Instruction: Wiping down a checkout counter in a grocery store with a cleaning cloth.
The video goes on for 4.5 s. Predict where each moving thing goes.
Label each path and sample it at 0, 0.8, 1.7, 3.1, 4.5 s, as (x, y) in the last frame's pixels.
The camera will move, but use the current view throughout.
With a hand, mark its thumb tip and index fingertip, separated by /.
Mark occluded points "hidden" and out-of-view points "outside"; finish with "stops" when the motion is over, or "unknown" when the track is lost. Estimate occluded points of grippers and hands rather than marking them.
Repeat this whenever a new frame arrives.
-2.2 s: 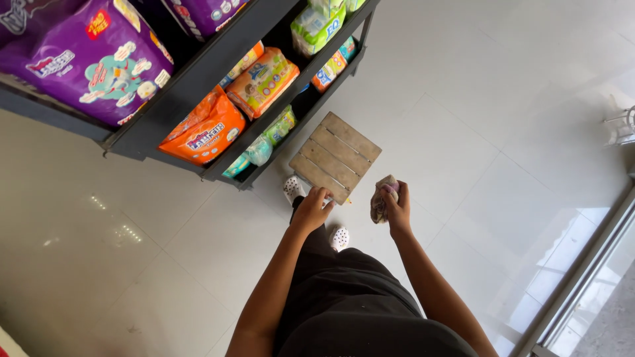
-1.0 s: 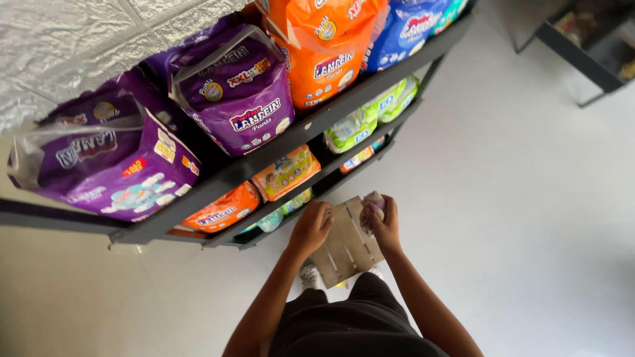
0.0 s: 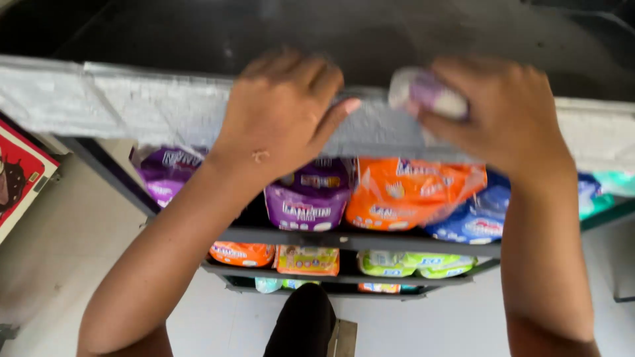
purple and white striped cleaning cloth: (429, 95) (387, 107) (415, 39) (407, 43) outside
left hand: (355, 96)/(328, 86) (315, 90)/(302, 81) (268, 86)/(247, 65) (258, 77)/(241, 64) outside
right hand: (419, 113)/(435, 86) (372, 123)/(386, 87) (384, 55)/(394, 17) (379, 60)/(385, 25) outside

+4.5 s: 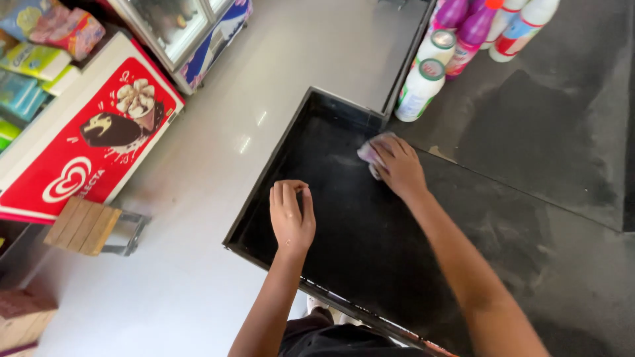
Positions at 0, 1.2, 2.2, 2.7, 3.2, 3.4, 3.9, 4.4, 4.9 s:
purple and white striped cleaning cloth: (377, 154) (269, 238) (412, 290) (434, 299) (437, 175) (504, 226) (437, 345) (442, 210) outside
left hand: (305, 187)/(306, 192) (303, 182)/(309, 188) (371, 249)/(367, 242) (421, 326)/(454, 307) (439, 204)/(455, 171) (506, 255)/(518, 224) (401, 337)/outside (435, 221)/(447, 197) (442, 348)/outside
right hand: (372, 164)/(372, 144) (306, 244)/(302, 244) (406, 307)/(394, 282) (543, 277)/(538, 263) (563, 291)/(559, 279) (583, 297)/(574, 287) (578, 294)/(573, 285) (566, 286)/(553, 283) (608, 326)/(596, 319)

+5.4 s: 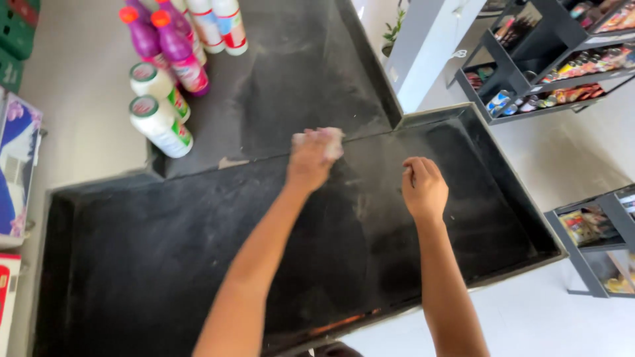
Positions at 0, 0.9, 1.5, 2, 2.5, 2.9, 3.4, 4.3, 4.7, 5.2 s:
purple and white striped cleaning cloth: (321, 145) (353, 149) (363, 296) (260, 182) (370, 280) (377, 244) (377, 179) (369, 176) (366, 179) (376, 177)
left hand: (331, 161)/(331, 138) (333, 169)/(328, 152) (329, 301)/(340, 296) (287, 209)/(278, 179) (356, 278)/(377, 272) (388, 238)/(389, 236) (396, 205)/(391, 170) (383, 197)/(378, 165) (382, 201)/(377, 169) (382, 191)/(378, 163)
right hand: (412, 169)/(406, 170) (432, 161)/(424, 164) (414, 167)/(408, 170) (401, 177)/(393, 176) (485, 217)/(474, 209) (521, 224)/(514, 219) (507, 222)/(510, 217) (484, 216)/(485, 222) (481, 217)/(481, 222) (464, 199)/(464, 197)

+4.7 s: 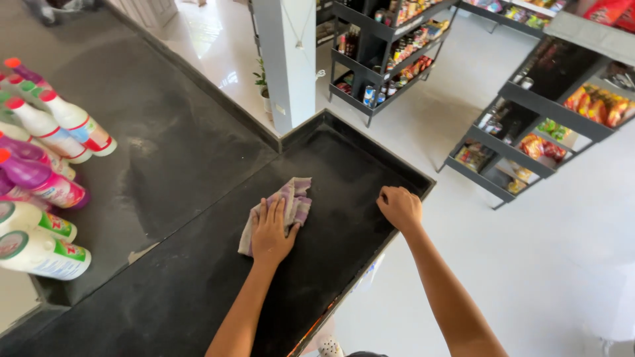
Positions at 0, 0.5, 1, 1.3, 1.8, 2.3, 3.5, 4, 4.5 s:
purple and white striped cleaning cloth: (279, 212) (283, 207) (280, 215) (277, 212) (279, 209) (283, 207) (321, 179) (266, 177) (307, 191)
left hand: (301, 224)/(283, 199) (294, 217)/(279, 195) (261, 222)/(251, 214) (253, 220)/(248, 213) (251, 218)/(250, 212) (253, 217)/(252, 212) (279, 194)/(274, 189) (288, 177)/(277, 171) (287, 181)/(278, 175)
right hand: (382, 197)/(385, 201) (361, 190)/(361, 189) (289, 231)/(274, 217) (287, 229)/(271, 216) (276, 251)/(262, 220) (278, 243)/(268, 221) (319, 182)/(328, 175) (279, 186)/(271, 174) (297, 210)/(292, 199)

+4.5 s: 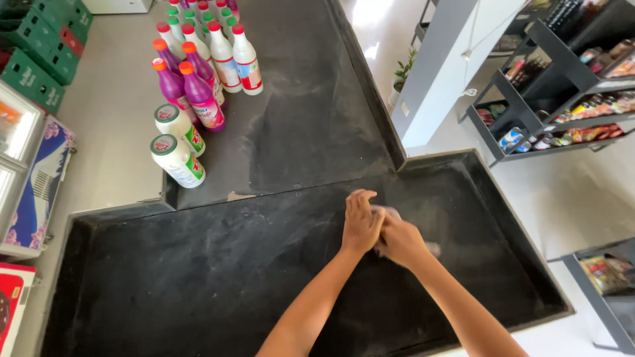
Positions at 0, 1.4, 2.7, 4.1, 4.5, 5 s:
purple and white striped cleaning cloth: (395, 228) (471, 169) (510, 282) (436, 307) (469, 236) (491, 268)
left hand: (383, 211)/(377, 199) (473, 183)/(486, 161) (519, 314)/(540, 308) (428, 324)/(440, 322) (457, 233)/(480, 232) (382, 247)/(383, 235)
right hand: (375, 240)/(375, 226) (520, 233)/(522, 218) (550, 249)/(548, 229) (544, 298)/(547, 287) (464, 259)/(487, 231) (453, 257)/(483, 244)

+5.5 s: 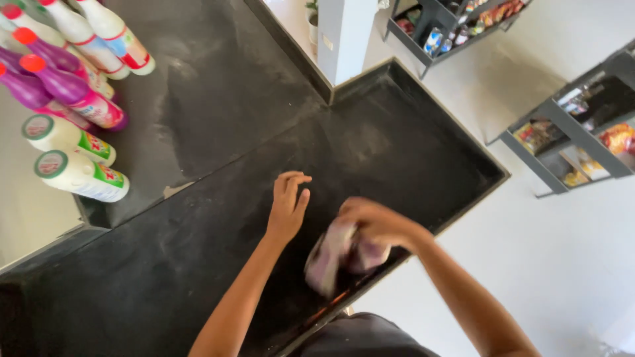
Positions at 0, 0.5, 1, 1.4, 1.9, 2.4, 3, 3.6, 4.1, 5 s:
purple and white striped cleaning cloth: (342, 254) (327, 151) (287, 195) (286, 196) (283, 197) (281, 196) (286, 193) (391, 84) (349, 117) (241, 195)
left hand: (308, 188)/(311, 179) (304, 201)/(295, 180) (290, 195)/(287, 184) (287, 196)/(283, 184) (285, 197)/(281, 186) (283, 197)/(278, 187) (280, 192)/(275, 183) (308, 160)/(296, 152) (311, 157)/(297, 146) (212, 240)/(209, 240)
right hand: (359, 236)/(341, 232) (318, 175)/(320, 153) (291, 224)/(283, 200) (285, 218)/(276, 202) (283, 219)/(277, 202) (284, 219)/(272, 203) (289, 210)/(276, 195) (388, 84)/(388, 73) (344, 119)/(333, 103) (256, 210)/(244, 194)

